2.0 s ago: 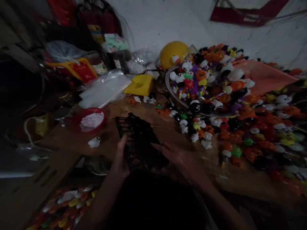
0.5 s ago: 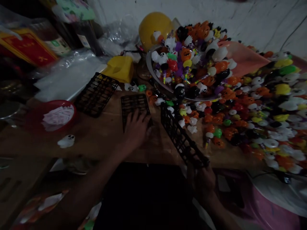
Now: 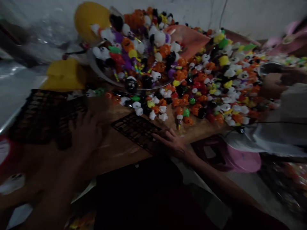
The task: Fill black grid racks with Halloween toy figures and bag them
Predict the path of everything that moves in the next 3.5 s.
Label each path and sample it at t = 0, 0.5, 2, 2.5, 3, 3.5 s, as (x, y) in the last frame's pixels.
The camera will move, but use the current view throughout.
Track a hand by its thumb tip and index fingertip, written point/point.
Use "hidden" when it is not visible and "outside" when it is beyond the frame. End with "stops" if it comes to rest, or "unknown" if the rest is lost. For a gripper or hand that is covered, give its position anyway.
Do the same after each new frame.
black grid rack: (140, 133) (134, 136) (142, 140) (141, 139) (143, 139) (140, 139)
orange pumpkin toy: (179, 112) (181, 114) (129, 114) (122, 116) (120, 118) (116, 124)
left hand: (102, 125)/(103, 115) (131, 143)/(123, 131) (121, 129)/(120, 128) (118, 130)/(120, 130) stops
right hand: (162, 144)/(152, 137) (173, 134)/(168, 130) (118, 124)/(121, 125) (113, 125)/(116, 127) (114, 127)/(115, 128) (115, 129)/(117, 129)

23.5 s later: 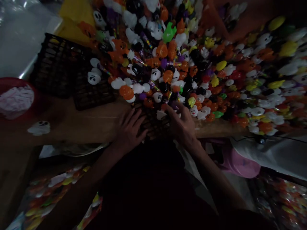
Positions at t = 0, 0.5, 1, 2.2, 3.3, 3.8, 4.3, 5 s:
black grid rack: (154, 125) (140, 128) (144, 126) (148, 127) stops
orange pumpkin toy: (127, 93) (127, 93) (121, 111) (117, 112) (112, 123) hidden hidden hidden
white skull toy with orange collar: hidden (139, 105) (140, 102) (132, 106) (122, 116) (123, 115) (123, 114) (115, 112)
black round-headed toy: hidden hidden hidden hidden (148, 101) (133, 105) (126, 107) (123, 106)
left hand: (146, 129)/(146, 117) (123, 127)/(116, 119) (128, 116)/(126, 113) (140, 121)/(130, 92) (126, 117)/(127, 104) (127, 118)/(123, 100) (134, 108)/(129, 99) (128, 106)/(125, 100)
right hand: (173, 116)/(165, 107) (138, 121)/(136, 118) (138, 113)/(137, 111) (134, 114)/(134, 117) (139, 111)/(139, 110) (133, 113)/(130, 112) (132, 116)/(127, 111) (183, 98)/(181, 100)

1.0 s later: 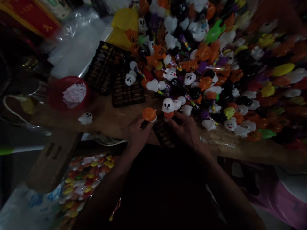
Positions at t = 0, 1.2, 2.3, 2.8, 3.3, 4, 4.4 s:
black grid rack: (167, 132) (175, 135) stops
orange pumpkin toy: (149, 114) (149, 117) (143, 128) hidden hidden hidden hidden
white skull toy with orange collar: (168, 107) (159, 110) (152, 121) (152, 120) (152, 119) (144, 115) (139, 111)
black round-headed toy: hidden hidden (179, 108) (160, 109) (154, 111) (152, 110) (147, 106)
white skull toy with orange collar: hidden hidden hidden hidden hidden (218, 116) (184, 108)
left hand: (154, 120)/(152, 116) (170, 129)/(165, 98) (155, 123)/(158, 109) (156, 123)/(155, 105) (164, 113)/(159, 103) (158, 111)/(155, 104) (151, 113)/(147, 101)
right hand: (165, 119)/(163, 116) (160, 118)/(159, 121) (167, 118)/(167, 115) (159, 117)/(156, 116) (157, 120)/(153, 114) (218, 108)/(215, 110) (179, 122)/(176, 120)

